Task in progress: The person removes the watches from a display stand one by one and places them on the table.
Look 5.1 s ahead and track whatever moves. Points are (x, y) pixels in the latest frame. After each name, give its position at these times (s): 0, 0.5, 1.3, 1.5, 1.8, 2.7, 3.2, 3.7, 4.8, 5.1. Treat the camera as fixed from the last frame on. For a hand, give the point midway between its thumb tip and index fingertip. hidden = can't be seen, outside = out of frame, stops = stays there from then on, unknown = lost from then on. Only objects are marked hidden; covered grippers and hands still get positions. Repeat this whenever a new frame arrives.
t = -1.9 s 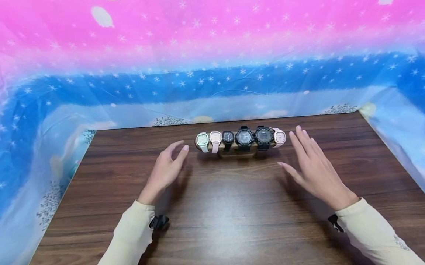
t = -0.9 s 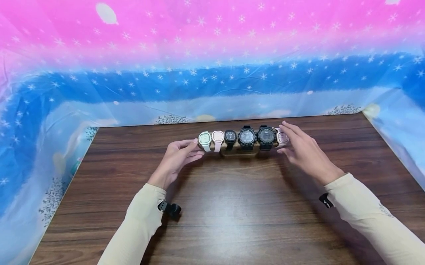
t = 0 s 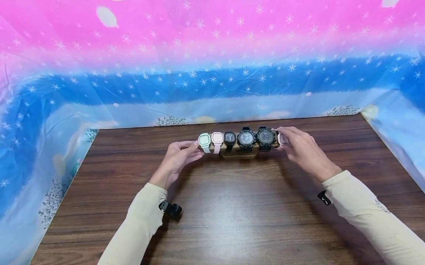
pale pink watch with dark face: (283, 139) (289, 138) (295, 150) (292, 156) (284, 163) (251, 175) (240, 177) (232, 178) (229, 179) (229, 179)
right hand: (272, 138) (278, 138) (289, 148) (287, 153) (280, 158) (248, 172) (237, 174) (232, 174) (230, 175) (234, 173)

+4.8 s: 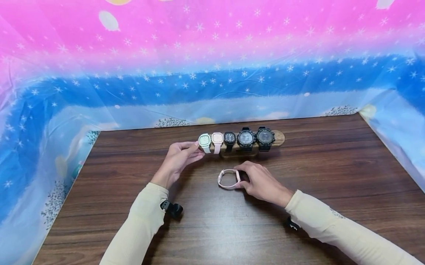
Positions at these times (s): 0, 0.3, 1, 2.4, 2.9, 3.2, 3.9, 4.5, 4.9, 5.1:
chunky black sports watch: (265, 138) (265, 138) (265, 138) (265, 138) (265, 138) (267, 138) (277, 137) (291, 137) (297, 142) (296, 146)
right hand: (230, 175) (234, 172) (264, 163) (257, 137) (255, 138) (257, 137) (267, 137) (280, 137) (286, 140) (286, 145)

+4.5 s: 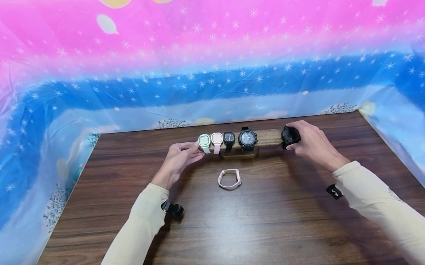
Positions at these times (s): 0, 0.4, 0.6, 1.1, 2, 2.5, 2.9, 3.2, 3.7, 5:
chunky black sports watch: (290, 136) (296, 140) (296, 145) (288, 157) (268, 169) (262, 170) (259, 171) stops
right hand: (280, 136) (286, 139) (285, 143) (279, 153) (262, 163) (258, 165) (257, 166) (255, 167) (255, 168) (276, 147)

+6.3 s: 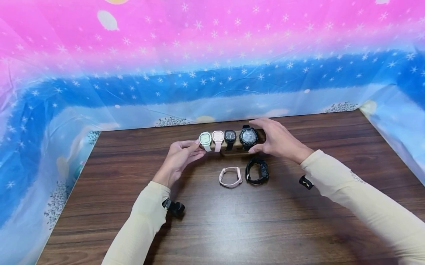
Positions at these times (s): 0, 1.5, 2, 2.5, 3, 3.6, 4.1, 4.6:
chunky black sports watch: (249, 137) (261, 136) (271, 135) (279, 134) (288, 134) (298, 139) (295, 150) (290, 157)
right hand: (244, 136) (252, 136) (262, 135) (269, 134) (278, 133) (289, 138) (286, 147) (282, 153)

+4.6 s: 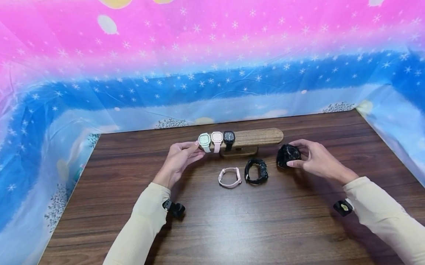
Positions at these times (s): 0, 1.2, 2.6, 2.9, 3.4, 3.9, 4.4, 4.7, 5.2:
chunky black sports watch: (288, 157) (282, 165) (280, 169) stops
right hand: (280, 153) (276, 160) (277, 161) (280, 150) (277, 140) (273, 133) stops

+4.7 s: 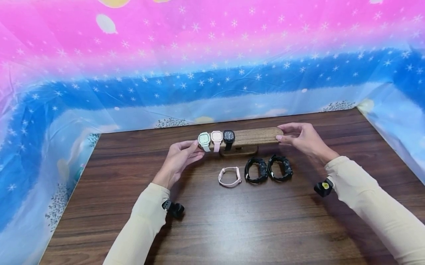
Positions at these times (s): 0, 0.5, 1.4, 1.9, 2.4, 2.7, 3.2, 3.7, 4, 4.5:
mint green watch: (204, 140) (204, 140) (204, 140) (204, 140) (203, 140) (203, 140) (200, 140) (193, 142) (190, 145) (190, 155)
left hand: (196, 142) (193, 140) (204, 138) (205, 140) (205, 140) (204, 140) (201, 140) (195, 142) (192, 145) (192, 155)

